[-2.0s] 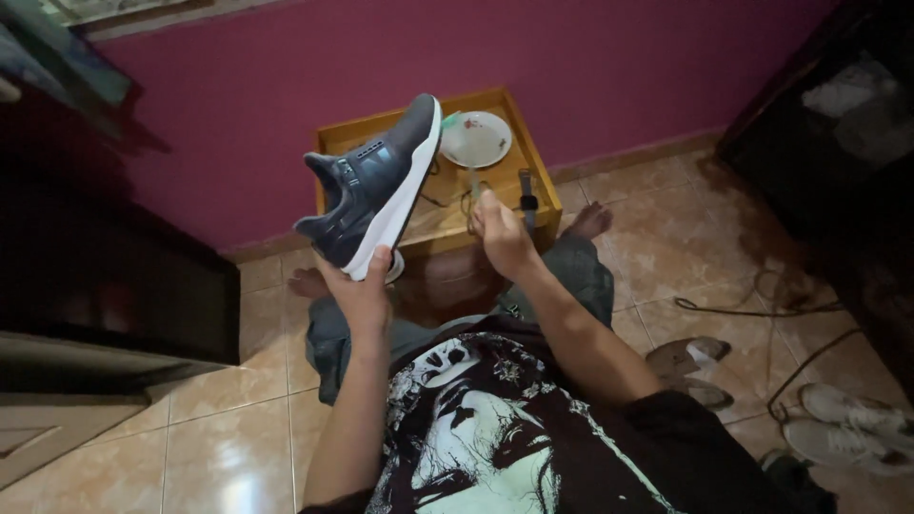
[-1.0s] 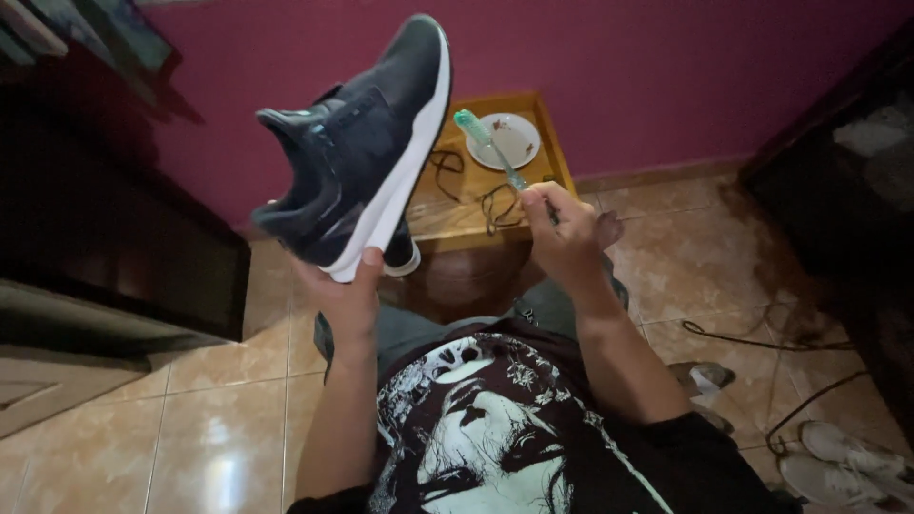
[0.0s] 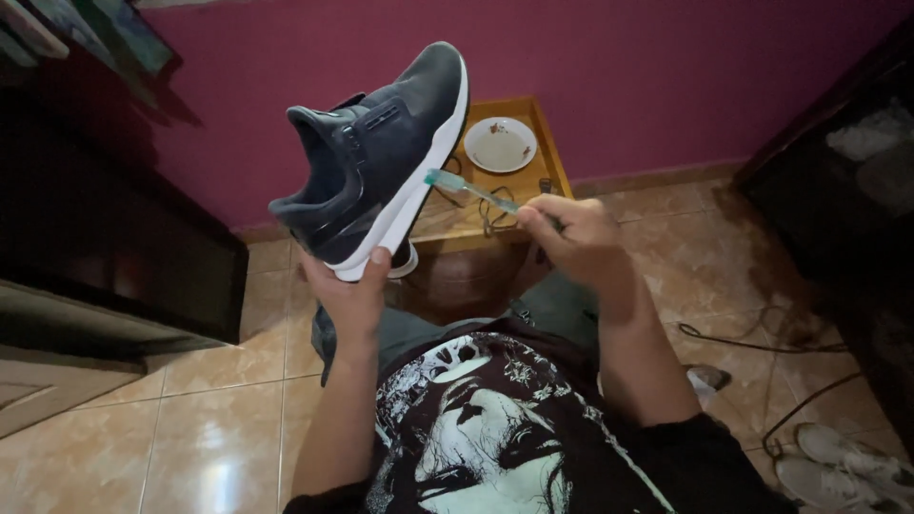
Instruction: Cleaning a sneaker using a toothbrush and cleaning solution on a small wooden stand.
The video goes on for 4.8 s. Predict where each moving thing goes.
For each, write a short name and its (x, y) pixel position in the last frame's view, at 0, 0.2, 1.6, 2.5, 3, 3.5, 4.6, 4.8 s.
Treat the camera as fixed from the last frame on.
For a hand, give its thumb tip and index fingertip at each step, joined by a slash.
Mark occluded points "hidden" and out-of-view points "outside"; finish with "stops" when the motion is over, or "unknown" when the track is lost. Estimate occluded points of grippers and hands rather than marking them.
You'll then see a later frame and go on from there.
navy sneaker with white sole: (377, 164) (388, 164) (382, 177) (382, 186) (390, 177) (394, 182) (361, 173) (373, 174)
clear toothbrush with green bristles: (491, 198) (450, 250) (532, 151) (548, 162) (433, 256) (462, 212) (445, 248) (472, 205)
left hand: (387, 253)/(307, 219) (385, 251)/(327, 220) (348, 277)/(309, 247) (332, 265)/(284, 231) (349, 263)/(323, 229) (368, 249)/(321, 219) (362, 241)/(303, 225) (369, 243)/(309, 219)
right hand: (517, 214)/(519, 227) (480, 258)/(476, 263) (552, 174)/(543, 194) (567, 182)/(558, 200) (468, 270)/(474, 281) (494, 231)/(498, 241) (468, 263)/(481, 273) (500, 219)/(499, 239)

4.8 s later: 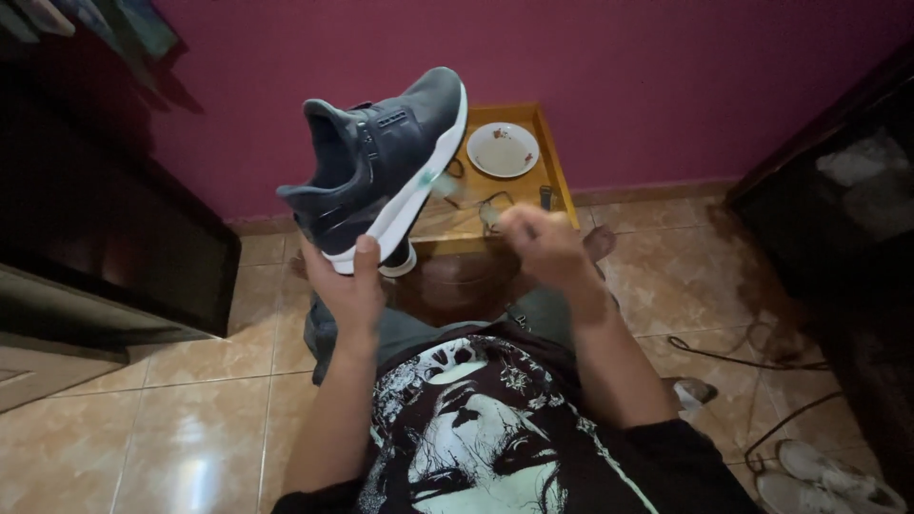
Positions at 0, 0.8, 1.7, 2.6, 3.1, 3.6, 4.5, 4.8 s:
navy sneaker with white sole: (380, 168) (424, 195) (417, 198) (392, 194) (383, 190) (368, 187) (393, 191) (400, 195)
clear toothbrush with green bristles: (477, 204) (599, 159) (550, 194) (470, 235) (480, 226) (483, 223) (463, 250) (465, 241)
left hand: (373, 237)/(313, 210) (370, 234)/(327, 188) (442, 231)/(331, 207) (440, 243)/(327, 215) (429, 234)/(304, 207) (420, 239)/(287, 225) (434, 232)/(359, 234) (443, 251)/(355, 210)
right hand: (505, 220)/(502, 239) (547, 187)/(542, 205) (496, 217)/(520, 219) (472, 240)/(498, 250) (488, 228)/(516, 240) (497, 227)/(516, 240) (478, 255)/(504, 261) (479, 245)/(501, 260)

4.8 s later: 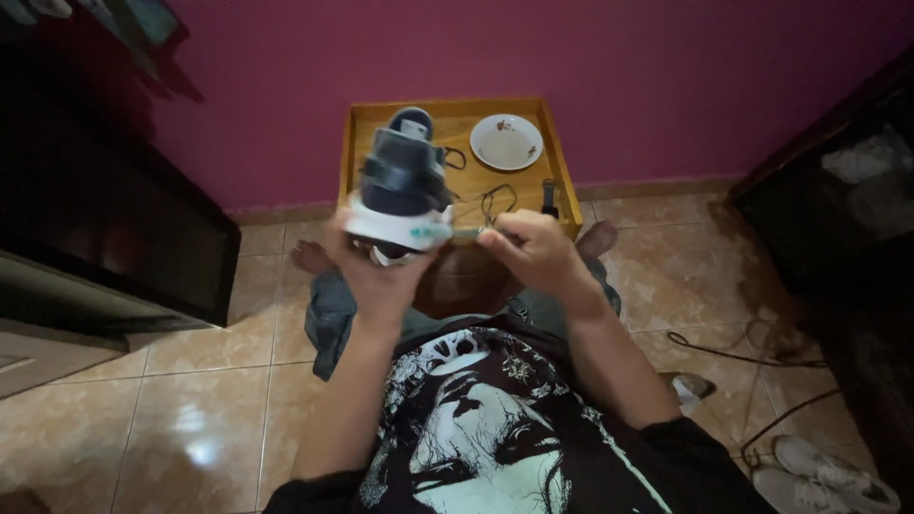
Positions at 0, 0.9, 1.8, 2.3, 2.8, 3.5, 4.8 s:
navy sneaker with white sole: (401, 186) (403, 184) (393, 172) (369, 182) (377, 182) (405, 184) (369, 178)
clear toothbrush with green bristles: (467, 233) (454, 234) (456, 209) (426, 232) (442, 212) (446, 224) (460, 207)
left hand: (445, 242)/(356, 200) (455, 231)/(334, 220) (411, 213)/(314, 215) (363, 211)/(292, 246) (406, 221)/(304, 231) (452, 230)/(357, 222) (395, 227)/(285, 232)
right hand: (481, 237)/(502, 252) (460, 242)/(487, 259) (472, 226)/(484, 217) (437, 256)/(439, 255) (462, 234)/(453, 229) (465, 233)/(458, 224) (472, 220)/(472, 222)

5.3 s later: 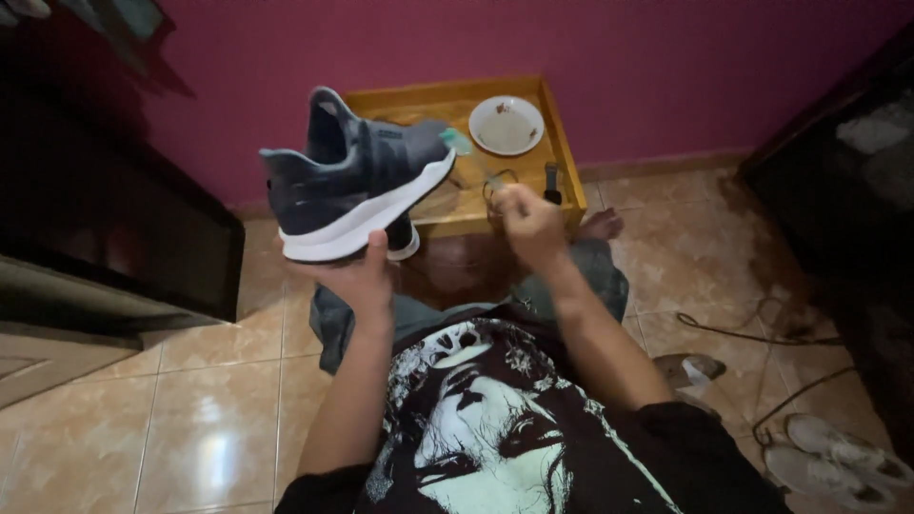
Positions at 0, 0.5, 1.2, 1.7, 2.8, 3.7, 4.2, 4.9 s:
navy sneaker with white sole: (356, 180) (374, 183) (403, 180) (371, 177) (390, 167) (392, 170) (421, 180) (517, 216)
clear toothbrush with green bristles: (483, 171) (486, 162) (494, 163) (451, 199) (480, 189) (478, 217) (509, 197) (571, 153)
left hand: (389, 225)/(275, 238) (403, 219)/(290, 232) (424, 229)/(323, 209) (396, 205)/(285, 223) (427, 223)/(327, 202) (418, 222)/(368, 194) (440, 240)/(446, 208) (447, 241)/(482, 237)
right hand: (501, 192)/(498, 201) (508, 187)/(500, 196) (509, 183)/(507, 195) (469, 216)/(470, 224) (492, 201)/(489, 204) (488, 216)/(487, 211) (525, 193)/(545, 199) (562, 161)/(545, 180)

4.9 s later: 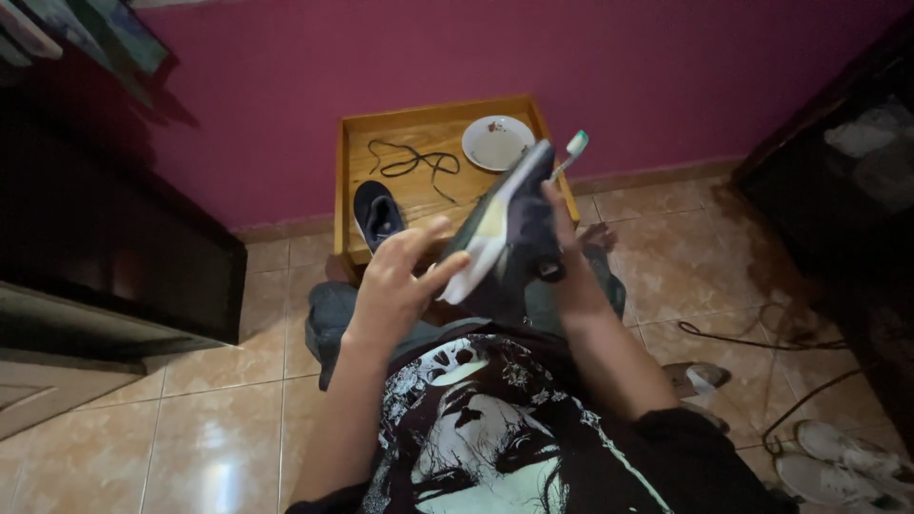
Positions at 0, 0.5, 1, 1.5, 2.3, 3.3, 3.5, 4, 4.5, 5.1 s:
navy sneaker with white sole: (507, 233) (468, 228) (439, 215) (428, 222) (426, 208) (431, 212) (420, 211) (401, 195) (420, 206) (413, 204)
clear toothbrush with green bristles: (558, 170) (575, 213) (496, 185) (477, 202) (470, 209) (487, 190) (526, 159) (471, 212) (479, 193) (443, 240)
left hand: (439, 259)/(473, 254) (472, 285)/(372, 201) (454, 265)/(372, 212) (446, 266)/(378, 211) (435, 263)/(349, 217) (435, 272)/(346, 225) (438, 268)/(347, 224) (423, 257)/(359, 250) (442, 268)/(377, 245) (419, 257)/(346, 231)
right hand: (550, 177)/(535, 196) (524, 184)/(499, 186) (505, 187)/(511, 200) (485, 206)/(501, 212) (483, 211)/(501, 221) (503, 194)/(514, 210) (541, 171)/(548, 193) (491, 221)/(503, 227) (499, 205)/(510, 227) (459, 247)/(478, 257)

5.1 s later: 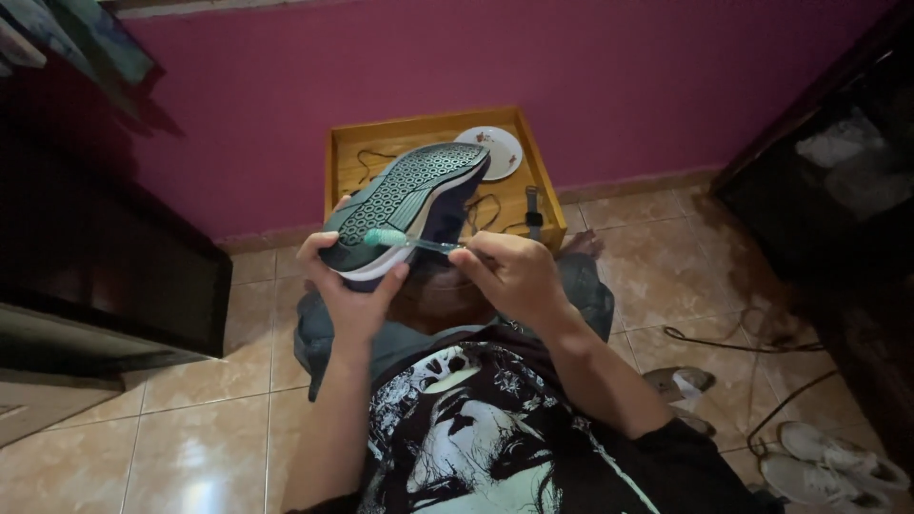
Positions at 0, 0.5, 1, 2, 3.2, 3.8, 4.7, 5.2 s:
navy sneaker with white sole: (406, 211) (402, 211) (434, 224) (463, 243) (406, 219) (397, 222) (444, 235) (450, 227)
clear toothbrush with green bristles: (436, 247) (443, 255) (508, 178) (516, 186) (449, 240) (475, 217) (492, 202) (508, 178)
left hand: (412, 264)/(338, 238) (425, 281)/(342, 216) (436, 313)/(390, 251) (431, 302)/(425, 273) (414, 294)/(332, 265) (377, 302)/(318, 270) (388, 302)/(408, 329) (422, 293)/(429, 294)
right hand: (451, 255)/(470, 264) (462, 256)/(476, 267) (522, 187)/(531, 207) (530, 197)/(544, 216) (471, 251)/(487, 256) (494, 219)/(505, 241) (512, 216)/(524, 238) (501, 210)/(491, 254)

